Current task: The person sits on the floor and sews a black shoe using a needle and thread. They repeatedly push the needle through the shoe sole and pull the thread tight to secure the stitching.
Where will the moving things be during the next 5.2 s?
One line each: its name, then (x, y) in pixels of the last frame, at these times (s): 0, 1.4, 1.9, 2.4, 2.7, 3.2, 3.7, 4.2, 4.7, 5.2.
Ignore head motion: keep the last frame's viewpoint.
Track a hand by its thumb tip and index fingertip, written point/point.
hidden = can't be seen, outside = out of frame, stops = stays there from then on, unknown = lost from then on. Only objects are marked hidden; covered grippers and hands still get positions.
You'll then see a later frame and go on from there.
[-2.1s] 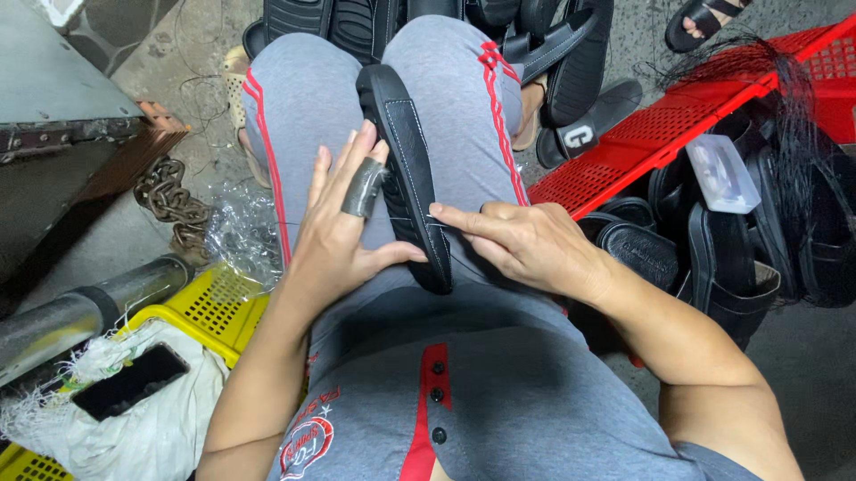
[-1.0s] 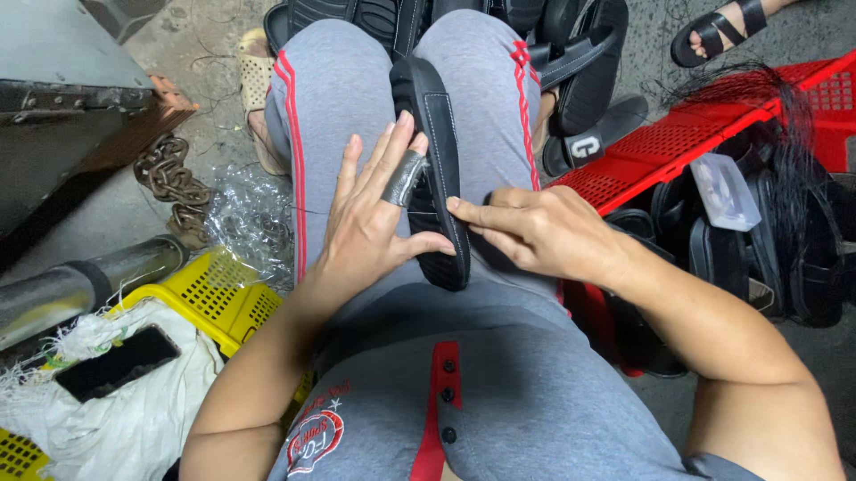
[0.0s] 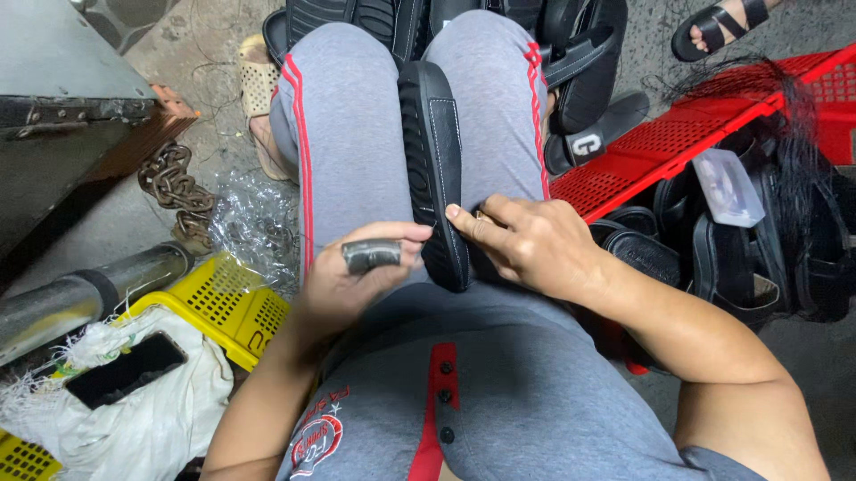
wooden-handled sewing awl: (479, 218) (501, 230) (493, 238) (818, 254) (508, 231) (516, 184) (504, 189) (493, 193) (482, 197) (478, 205)
thin sewing thread: (423, 224) (462, 213) (459, 215) (498, 211) (469, 219) (460, 206) (474, 165) (474, 165) (474, 165) (420, 224)
left hand: (416, 264)/(418, 257) (467, 232)/(447, 221) (408, 237)/(380, 241) (385, 254)/(390, 253) (378, 186)/(386, 196) outside (445, 236)/(414, 131) (454, 243)/(418, 134) (456, 240)/(414, 131) (403, 248)/(408, 247)
right hand: (477, 232)/(453, 218) (512, 242)/(496, 226) (502, 247)/(490, 238) (833, 277)/outside (500, 235)/(492, 221) (485, 202)/(485, 195) (500, 226)/(467, 197) (504, 222)/(463, 197) (475, 221)/(449, 192) (471, 222)/(451, 207)

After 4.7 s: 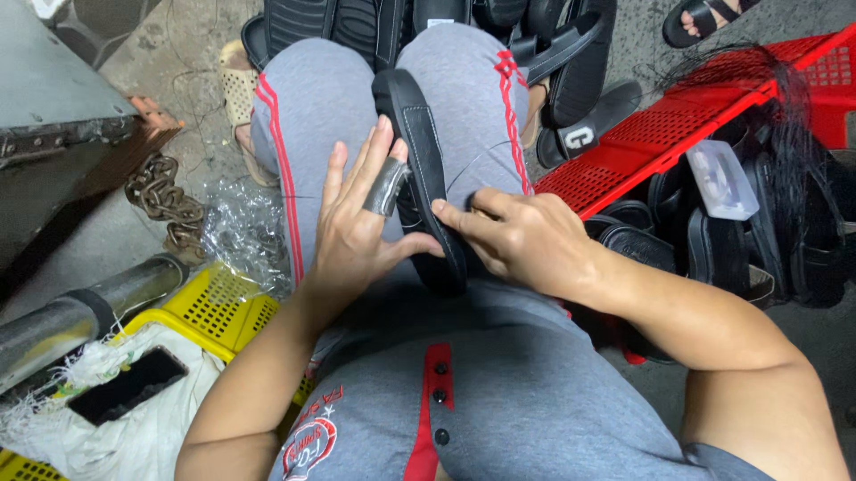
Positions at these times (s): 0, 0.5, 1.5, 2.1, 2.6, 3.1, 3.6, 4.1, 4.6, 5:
black slide sandal: (421, 178) (422, 188) (422, 188) (422, 188) (422, 188) (422, 188) (422, 188) (426, 218) (422, 198) (423, 194)
wooden-handled sewing awl: (471, 210) (467, 221) (498, 258) (485, 244) outside (498, 234) (479, 225) (463, 253) (487, 220) (488, 220)
thin sewing thread: (461, 174) (408, 246) (421, 208) (448, 225) (479, 215) (454, 240) (447, 229) (450, 229) (428, 224) (428, 224)
left hand: (446, 253)/(398, 148) (391, 272)/(397, 269) (384, 186)/(365, 197) (446, 251)/(420, 270) (376, 259)/(348, 271) (315, 150)/(341, 171) (392, 41)/(394, 28) (425, 115)/(422, 96) (362, 222)/(321, 163) (446, 272)/(402, 158)
right hand: (465, 235)/(438, 207) (461, 239)/(439, 224) (508, 265)/(481, 251) (493, 256)/(480, 241) (850, 179)/(782, 185) (477, 254)/(473, 256) (450, 234)/(453, 200) (438, 264)/(443, 235) (516, 227)/(489, 189) (484, 242)/(453, 216)

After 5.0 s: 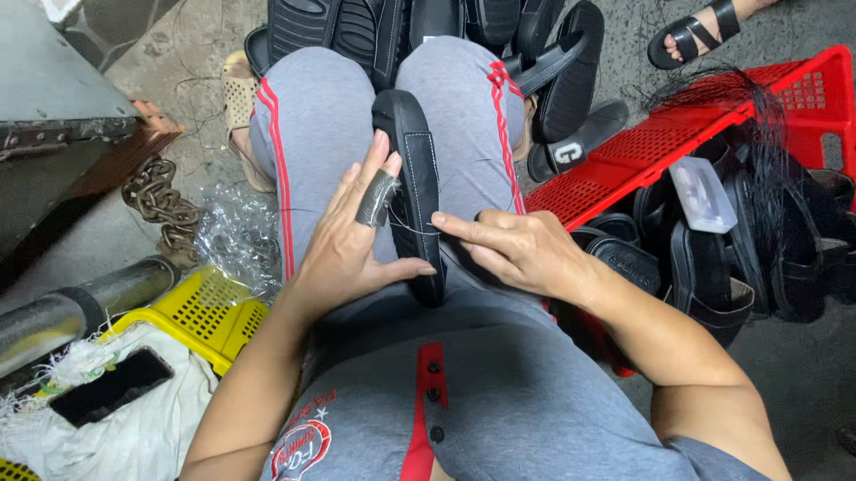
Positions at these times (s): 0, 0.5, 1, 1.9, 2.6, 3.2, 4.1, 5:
black slide sandal: (413, 195) (414, 194) (412, 184) (414, 193) (414, 193) (415, 188) (415, 201) (408, 218)
wooden-handled sewing awl: (475, 223) (476, 224) (456, 209) (465, 223) (478, 224) (478, 237) (490, 264) (474, 282)
thin sewing thread: (420, 231) (420, 231) (420, 231) (408, 233) (409, 226) (422, 212) (431, 224) (434, 256)
left hand: (434, 272)/(393, 159) (428, 271)/(395, 157) (438, 258)/(394, 149) (382, 256)/(376, 255) (401, 242)/(395, 218) (441, 258)/(403, 179) (367, 253)/(341, 277) (422, 182)/(412, 144)
right hand: (471, 244)/(441, 218) (474, 244)/(436, 214) (451, 237)/(426, 208) (488, 265)/(486, 269) (482, 230)/(444, 217) (453, 255)/(454, 194) (499, 276)/(476, 248) (472, 298)/(452, 272)

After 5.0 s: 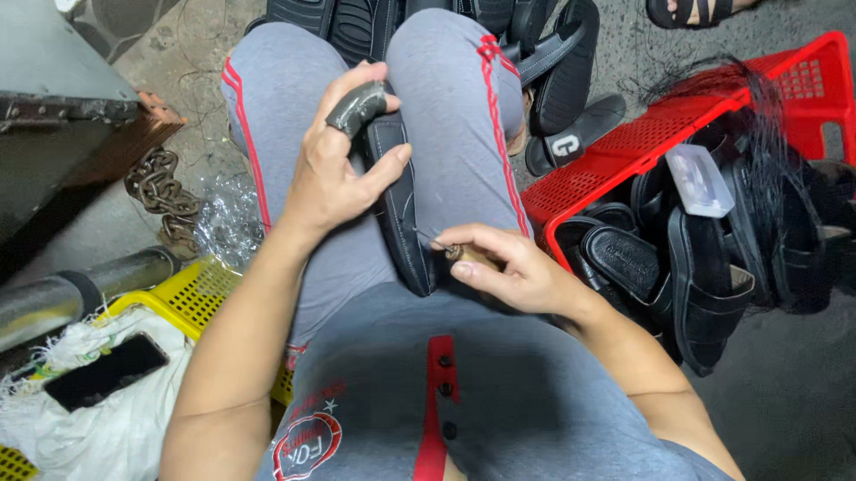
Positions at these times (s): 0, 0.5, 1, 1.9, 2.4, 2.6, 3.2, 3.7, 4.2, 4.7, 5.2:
black slide sandal: (395, 187) (406, 184) (405, 174) (405, 165) (405, 165) (406, 169) (407, 170) (405, 163) (406, 171) stops
wooden-handled sewing awl: (460, 253) (470, 241) (470, 223) (471, 189) (461, 200) (458, 207) (456, 205) (452, 180) (455, 185) (458, 191) (490, 221)
thin sewing thread: (425, 237) (440, 214) (446, 211) (429, 215) (404, 198) (404, 198) (404, 198) (404, 198) (394, 197) (405, 208) (420, 198)
left hand: (406, 148)/(396, 107) (421, 141)/(414, 96) (413, 143)/(401, 82) outside/(350, 1) (324, 109)/(289, 82) (415, 218)/(382, 110) (425, 234)/(382, 112) (422, 226)/(375, 109) (381, 218)/(388, 212) (391, 204)/(386, 181) (360, 160)/(349, 142)
right hand: (458, 268)/(439, 243) (464, 255)/(453, 234) (784, 279)/(792, 264) (440, 215)/(444, 215) (479, 224)/(454, 185) (465, 217)/(438, 178) (469, 219)/(435, 183) (440, 205)/(416, 177) (441, 203)/(415, 187) (473, 204)/(440, 185) (492, 234)/(473, 212)

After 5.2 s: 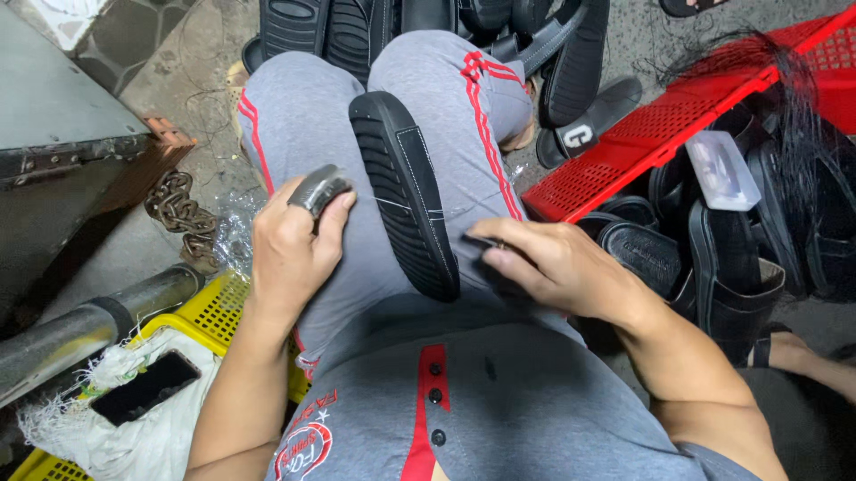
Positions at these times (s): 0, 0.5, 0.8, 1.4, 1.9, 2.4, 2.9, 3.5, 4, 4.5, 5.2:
black slide sandal: (405, 194) (414, 198) (381, 212) (373, 213) (371, 203) stops
wooden-handled sewing awl: (490, 243) (488, 245) (438, 264) (450, 277) (434, 263) (444, 276) (430, 239) (438, 234) (453, 209) (446, 208) (458, 209)
thin sewing thread: (421, 214) (446, 222) (420, 217) (413, 240) (406, 236) stops
left hand: (353, 194)/(340, 176) (432, 164)/(406, 108) (378, 169)/(362, 138) (353, 215)/(360, 179) (391, 265)/(394, 251) (384, 269)/(356, 215) (341, 237)/(335, 197) (351, 230)/(344, 209) (304, 243)/(315, 251) (360, 245)/(343, 214) (389, 128)/(387, 158)
right hand: (491, 258)/(472, 233) (481, 259)/(467, 233) (413, 290)/(417, 253) (438, 291)/(429, 274) (424, 270)/(412, 252) (479, 276)/(462, 262) (416, 245)/(406, 223) (422, 250)/(414, 242) (431, 237)/(428, 228) (418, 243)/(418, 235) (422, 243)/(422, 234)

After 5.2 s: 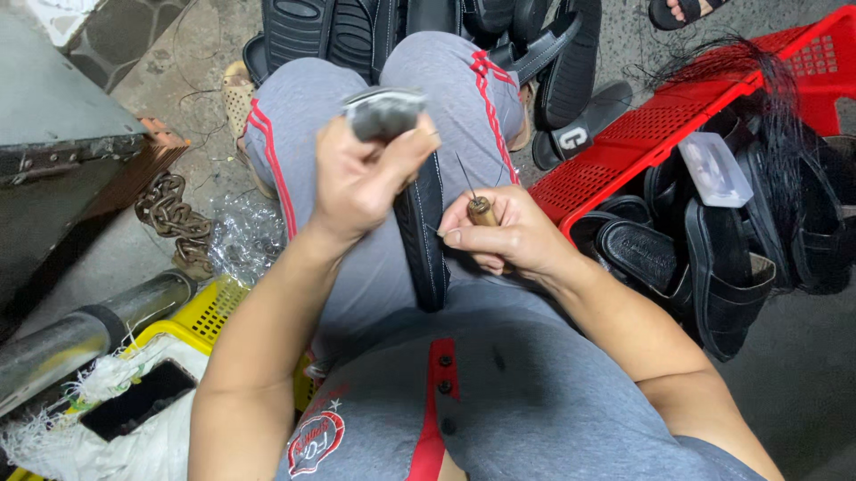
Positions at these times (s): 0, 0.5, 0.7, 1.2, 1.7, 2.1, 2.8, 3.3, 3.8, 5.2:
wooden-handled sewing awl: (479, 208) (454, 221) (452, 228) (475, 216) (457, 210) (452, 218) (503, 204) (495, 229) (466, 234) (460, 219)
thin sewing thread: (436, 231) (375, 210) (397, 217) (397, 217) (397, 217) (388, 245) (429, 205) (452, 214) (437, 220) (431, 219)
left hand: (427, 126)/(422, 156) (302, 148)/(275, 128) (382, 241)/(330, 143) (429, 258)/(385, 144) (430, 254)/(386, 149) (379, 259)/(394, 251) (400, 211)/(393, 210) (433, 229)/(394, 259) (424, 242)/(395, 265) (352, 219)/(366, 222)
right hand: (443, 242)/(443, 233) (468, 237)/(447, 199) (462, 242)/(431, 209) (472, 243)/(434, 209) (449, 235)/(424, 203) (447, 235)/(417, 216) (525, 229)/(478, 197) (502, 245)/(481, 228) (469, 249)/(457, 230) (461, 224)/(447, 204)

